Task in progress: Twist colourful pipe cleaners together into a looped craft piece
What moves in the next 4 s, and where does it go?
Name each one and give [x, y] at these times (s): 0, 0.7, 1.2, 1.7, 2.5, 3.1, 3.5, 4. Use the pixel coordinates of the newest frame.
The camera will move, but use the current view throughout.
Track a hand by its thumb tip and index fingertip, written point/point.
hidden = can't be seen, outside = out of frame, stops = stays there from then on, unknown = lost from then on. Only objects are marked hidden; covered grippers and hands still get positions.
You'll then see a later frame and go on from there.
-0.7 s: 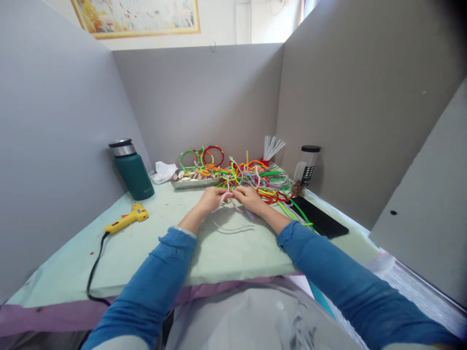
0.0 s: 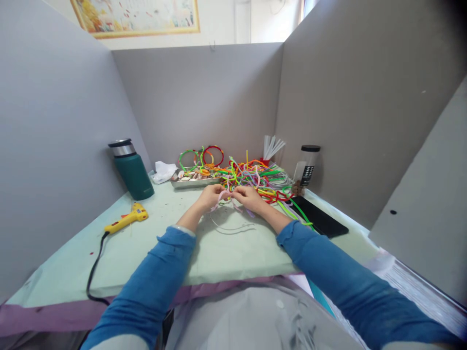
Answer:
left hand: [232, 194]/[229, 194] [232, 196]/[229, 199] [227, 184]/[229, 198] [227, 188]/[225, 195] [227, 195]/[229, 192] [232, 196]/[231, 195] stops

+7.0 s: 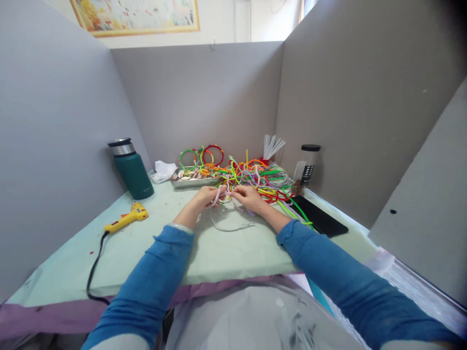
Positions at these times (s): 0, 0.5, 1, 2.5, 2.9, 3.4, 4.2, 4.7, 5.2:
thin white hoop wrapped with pink and purple pipe cleaners: [228, 196] [228, 196] [229, 195] [231, 192] [225, 180] [231, 197] stops
left hand: [229, 188]/[224, 196] [220, 177]/[224, 184] [228, 193]/[229, 190] [227, 186]/[223, 192] [213, 170]/[212, 177] [231, 192]/[225, 198] [232, 194]/[227, 201] [231, 203]/[231, 202] [231, 198]/[227, 198]
right hand: [232, 194]/[233, 199] [233, 195]/[234, 200] [232, 192]/[237, 198] [236, 185]/[230, 195] [234, 185]/[229, 195] [236, 184]/[233, 195] [230, 197]/[228, 197] stops

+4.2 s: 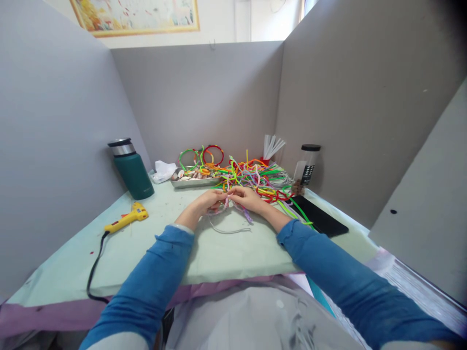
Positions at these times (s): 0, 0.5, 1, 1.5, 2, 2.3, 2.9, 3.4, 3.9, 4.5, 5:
left hand: [232, 194]/[227, 201] [231, 203]/[231, 202] [231, 198]/[227, 198] [232, 192]/[228, 199] [225, 183]/[228, 198] [231, 191]/[228, 197] [230, 195]/[224, 199] [229, 194]/[230, 192] [229, 195]/[229, 193] [229, 194]/[228, 195] [232, 193]/[226, 200]

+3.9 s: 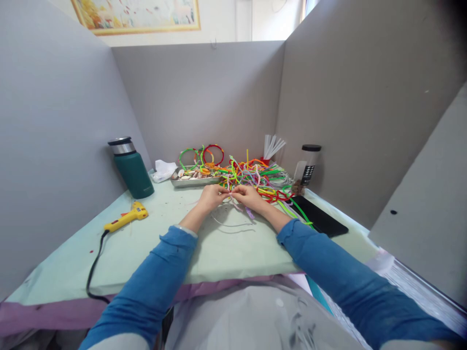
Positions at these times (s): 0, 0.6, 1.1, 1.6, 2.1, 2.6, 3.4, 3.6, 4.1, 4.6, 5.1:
left hand: [229, 194]/[230, 192] [229, 194]/[228, 194] [232, 193]/[226, 199] [232, 194]/[228, 201] [229, 198]/[229, 197] [229, 194]/[229, 196] [231, 190]/[230, 198] [230, 189]/[230, 199] [226, 182]/[229, 196] [229, 192]/[230, 190] [228, 192]/[230, 190]

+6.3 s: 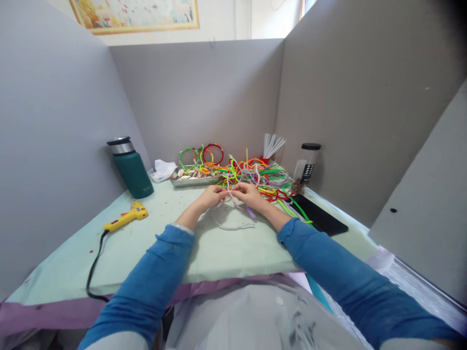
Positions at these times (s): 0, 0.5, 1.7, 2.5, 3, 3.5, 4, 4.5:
left hand: [232, 192]/[227, 198] [231, 192]/[227, 198] [228, 192]/[228, 194] [231, 191]/[226, 197] [231, 192]/[227, 197] [231, 193]/[225, 198] [228, 192]/[230, 188] [230, 192]/[229, 190]

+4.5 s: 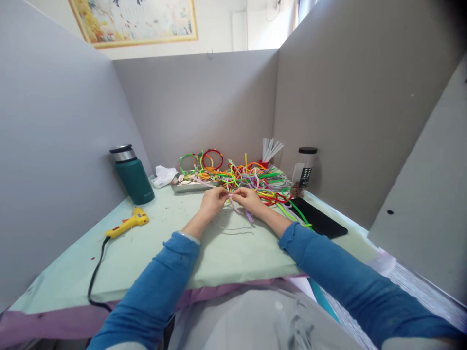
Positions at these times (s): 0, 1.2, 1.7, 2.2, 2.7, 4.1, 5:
left hand: [230, 197]/[229, 195] [231, 199]/[228, 201] [233, 198]/[225, 204] [227, 201]/[229, 200] [229, 200]/[230, 196] [232, 199]/[225, 203] [232, 199]/[224, 202]

